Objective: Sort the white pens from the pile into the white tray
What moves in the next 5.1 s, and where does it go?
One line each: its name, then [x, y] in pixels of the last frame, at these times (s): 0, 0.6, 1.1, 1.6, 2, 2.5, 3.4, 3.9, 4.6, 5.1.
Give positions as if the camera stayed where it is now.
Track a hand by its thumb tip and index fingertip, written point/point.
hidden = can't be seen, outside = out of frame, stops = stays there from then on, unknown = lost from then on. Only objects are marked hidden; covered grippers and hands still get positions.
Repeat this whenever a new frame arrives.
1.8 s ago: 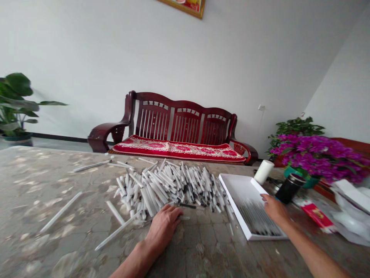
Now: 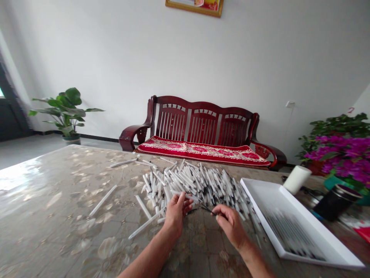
translucent white pen: [190, 198] [194, 197] [187, 196] [190, 198] [193, 199] [196, 200] [196, 201] [198, 202] [200, 215] [197, 202]
left hand: [187, 190]/[185, 196] [190, 195]/[189, 197] [189, 195]/[187, 197] [191, 196]/[190, 197] [193, 198]/[192, 198] [197, 197]/[193, 199] [199, 198]/[195, 201] [199, 198]/[195, 201] [206, 206]/[209, 222] [198, 197]/[194, 200]
right hand: [217, 216]/[212, 219] [219, 199]/[212, 197] [211, 204]/[206, 205] [213, 199]/[212, 198] [210, 201]/[208, 200] [210, 201]/[209, 203] [211, 199]/[210, 211] [211, 199]/[209, 210] [215, 199]/[217, 216] [242, 211]/[244, 213]

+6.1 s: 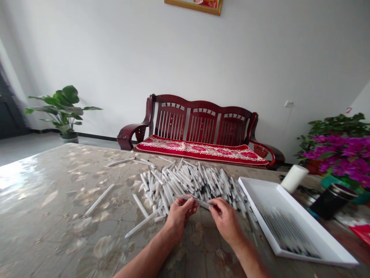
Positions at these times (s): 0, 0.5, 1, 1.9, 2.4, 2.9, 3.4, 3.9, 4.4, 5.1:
translucent white pen: [198, 202] [198, 202] [195, 202] [281, 217] hidden hidden hidden hidden hidden hidden
left hand: [195, 199]/[192, 199] [199, 202]/[195, 202] [201, 205]/[196, 201] [205, 224]/[207, 225] [198, 238]/[207, 237] [198, 230]/[203, 234] [157, 227]/[153, 202] [182, 214]/[176, 190] [190, 207]/[183, 185] [191, 193]/[190, 197]
right hand: [211, 206]/[207, 205] [207, 207]/[206, 207] [207, 204]/[206, 200] [267, 199]/[276, 207] [255, 181]/[257, 189] unknown

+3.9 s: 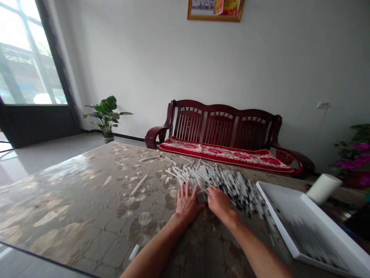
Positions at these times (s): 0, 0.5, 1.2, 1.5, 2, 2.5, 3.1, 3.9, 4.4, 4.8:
thin black ink refill: hidden hidden [224, 203] [222, 200] [219, 195] [220, 196] hidden hidden hidden hidden
left hand: [201, 206]/[196, 185] [208, 202]/[201, 182] [210, 188]/[209, 192] [208, 185]/[207, 190] [206, 184]/[204, 190] [211, 186]/[207, 190] [216, 194]/[213, 196] [211, 191]/[209, 192] stops
right hand: [211, 195]/[206, 192] [230, 195]/[227, 193] [231, 206]/[231, 205] [235, 206]/[234, 207] [229, 198]/[226, 199] [228, 197]/[225, 200] [230, 193]/[225, 185] [242, 207]/[239, 208] [224, 194]/[224, 195] [222, 195]/[222, 195]

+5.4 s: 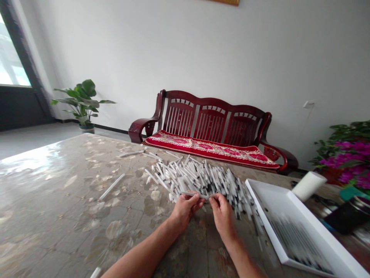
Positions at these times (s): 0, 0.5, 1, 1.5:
right hand: [210, 197]/[209, 200] [211, 195]/[211, 205] stops

